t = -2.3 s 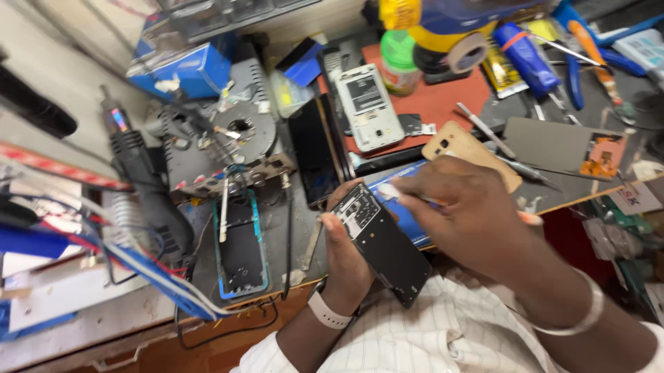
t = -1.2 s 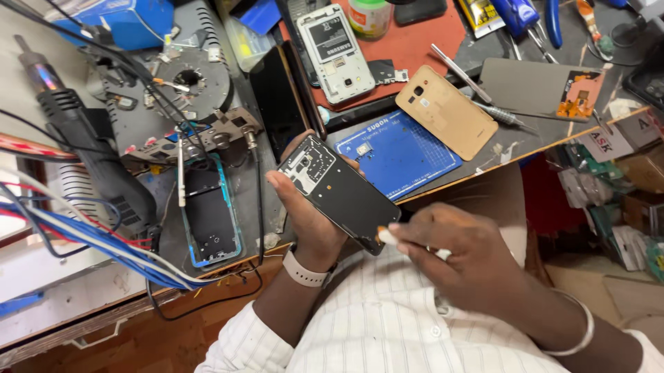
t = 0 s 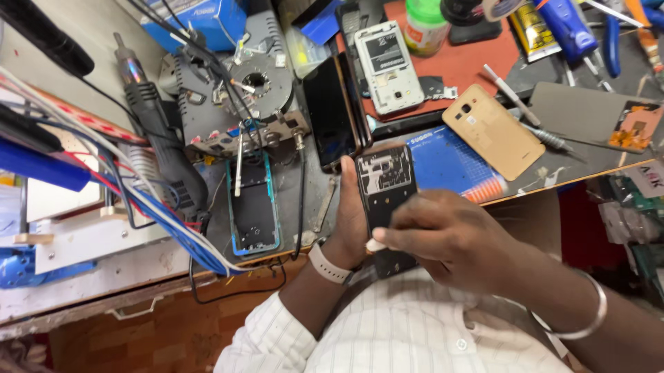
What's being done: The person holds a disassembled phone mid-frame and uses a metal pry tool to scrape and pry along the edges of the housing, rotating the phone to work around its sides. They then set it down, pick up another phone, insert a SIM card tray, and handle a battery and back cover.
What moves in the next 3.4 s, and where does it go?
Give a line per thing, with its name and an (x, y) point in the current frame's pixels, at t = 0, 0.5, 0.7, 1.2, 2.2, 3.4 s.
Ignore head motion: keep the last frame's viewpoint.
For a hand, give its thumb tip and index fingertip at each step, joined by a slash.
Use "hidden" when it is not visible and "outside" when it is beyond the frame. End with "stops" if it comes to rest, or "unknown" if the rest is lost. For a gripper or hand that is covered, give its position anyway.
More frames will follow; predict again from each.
black smartphone mid-frame: (388, 207) (407, 265) (408, 271) (416, 266) (432, 256) (388, 204)
orange and white toothbrush: (441, 211) (472, 155) (460, 182) (478, 182) (590, 175) outside
left hand: (336, 155)/(400, 153) (411, 183)/(457, 228) (420, 179)/(463, 216) (436, 184)/(478, 222) (439, 178)/(488, 228) (342, 143)/(407, 164)
right hand: (416, 247)/(378, 232) (429, 230)/(397, 201) (437, 229)/(412, 233) (433, 243)/(402, 226) (506, 189)/(487, 182) (554, 60)/(539, 44)

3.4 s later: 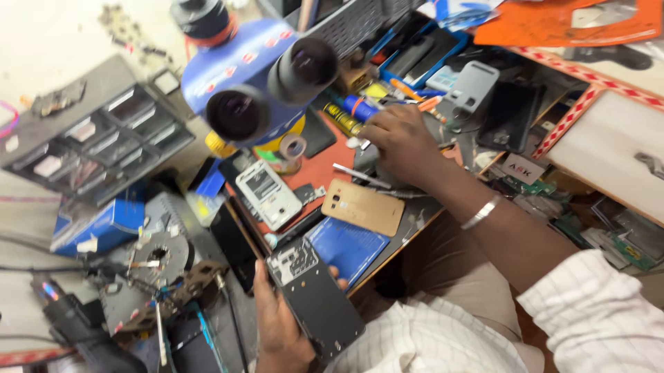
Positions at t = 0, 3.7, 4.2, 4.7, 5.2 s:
black smartphone mid-frame: (315, 298) (320, 231) (281, 246) (328, 162) (327, 168)
orange and white toothbrush: (410, 114) (404, 73) stops
keypad phone: hidden hidden (427, 343) (421, 321) (423, 276)
left hand: (256, 266)/(316, 257) (314, 243)/(314, 208) (270, 253)/(257, 220) (318, 164)/(295, 137) (392, 268)/(377, 245)

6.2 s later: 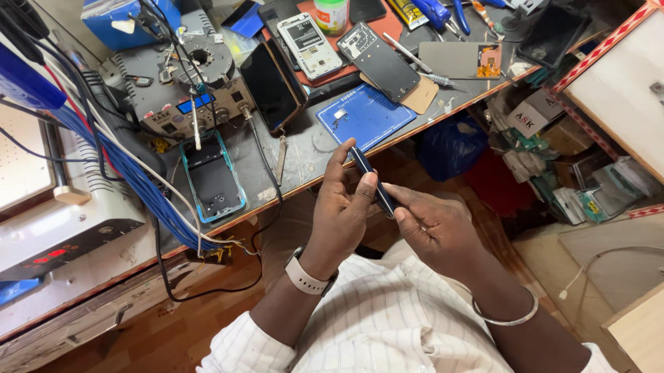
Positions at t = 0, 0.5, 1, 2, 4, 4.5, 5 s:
keypad phone: (372, 181) (363, 185) (354, 182) (321, 129) hidden hidden hidden
left hand: (371, 177)/(356, 141) (383, 211)/(339, 148) (369, 207)/(331, 145) (315, 129)/(317, 104) unknown
right hand: (399, 212)/(389, 187) (390, 220)/(380, 191) (382, 211)/(368, 187) (359, 121)/(366, 96) outside unknown

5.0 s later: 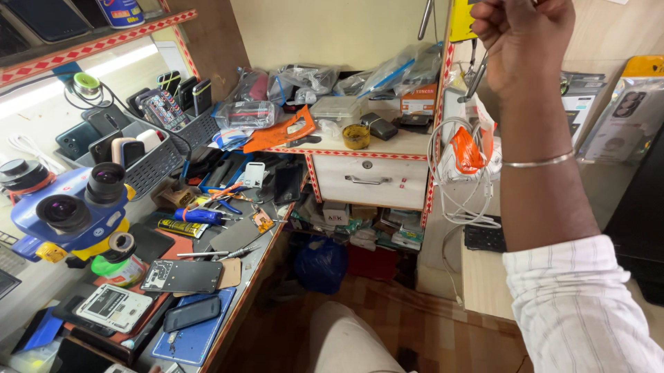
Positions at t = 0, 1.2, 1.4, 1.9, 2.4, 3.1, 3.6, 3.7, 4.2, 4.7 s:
right hand: outside outside (286, 352)/outside (284, 346)/(263, 371) outside outside outside outside outside outside

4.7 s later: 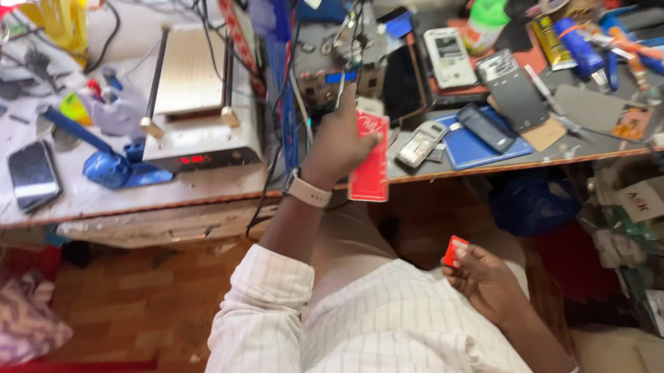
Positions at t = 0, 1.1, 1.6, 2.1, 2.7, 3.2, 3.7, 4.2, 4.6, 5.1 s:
keypad phone: (421, 145) (432, 126) (454, 192) (462, 206) (469, 201) (473, 229) (555, 267) (527, 296) (542, 324) (553, 342)
red itel battery package: (369, 153) (371, 137) stops
red phone battery: (455, 252) (472, 249) (518, 229) (461, 215) (471, 212) hidden hidden hidden hidden hidden
left hand: (379, 137)/(350, 81) (434, 144)/(420, 124) (432, 187)/(454, 179) (429, 204)/(463, 193) (448, 208)/(466, 183) (477, 230)/(472, 225) (477, 242)/(476, 255) (505, 295)/(516, 296) (518, 321)/(528, 324) (527, 337)/(535, 342)
right hand: (461, 243)/(451, 241) (475, 252)/(471, 235) (527, 237)/(526, 214) (467, 220)/(477, 204) (448, 239)/(473, 211) (484, 252)/(477, 234) (552, 284)/(552, 269) (523, 298)/(520, 283) (539, 327)/(537, 309) (550, 346)/(550, 328)

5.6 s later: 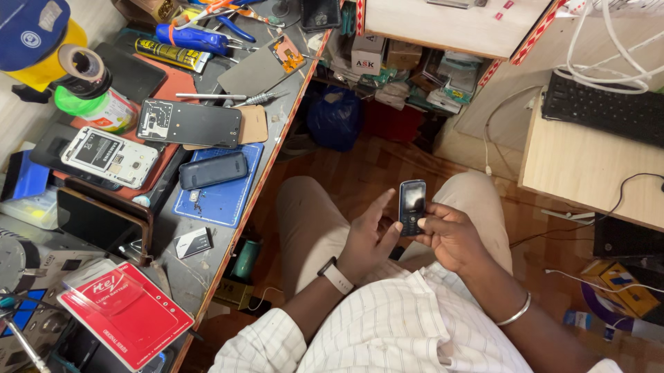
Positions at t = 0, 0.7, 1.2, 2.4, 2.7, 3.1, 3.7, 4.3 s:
keypad phone: (412, 208) (342, 197) (218, 201) (194, 192) stops
gray display panel with orange flex cable: (261, 68) (261, 68) (261, 68) (246, 62) (249, 41) (286, 180) (267, 303) (273, 305)
left hand: (401, 228)/(395, 195) (361, 229)/(318, 174) (252, 217)/(164, 180) (231, 194)/(181, 194) (232, 195)/(185, 195) (285, 249)/(243, 231) (273, 318)/(280, 307) (284, 322)/(290, 316)
right hand: (420, 220)/(409, 205) (359, 208)/(347, 190) (242, 200)/(221, 192) (241, 60)/(219, 5) (238, 6)/outside (316, 154)/(310, 151) (324, 254)/(315, 261) (327, 271)/(332, 275)

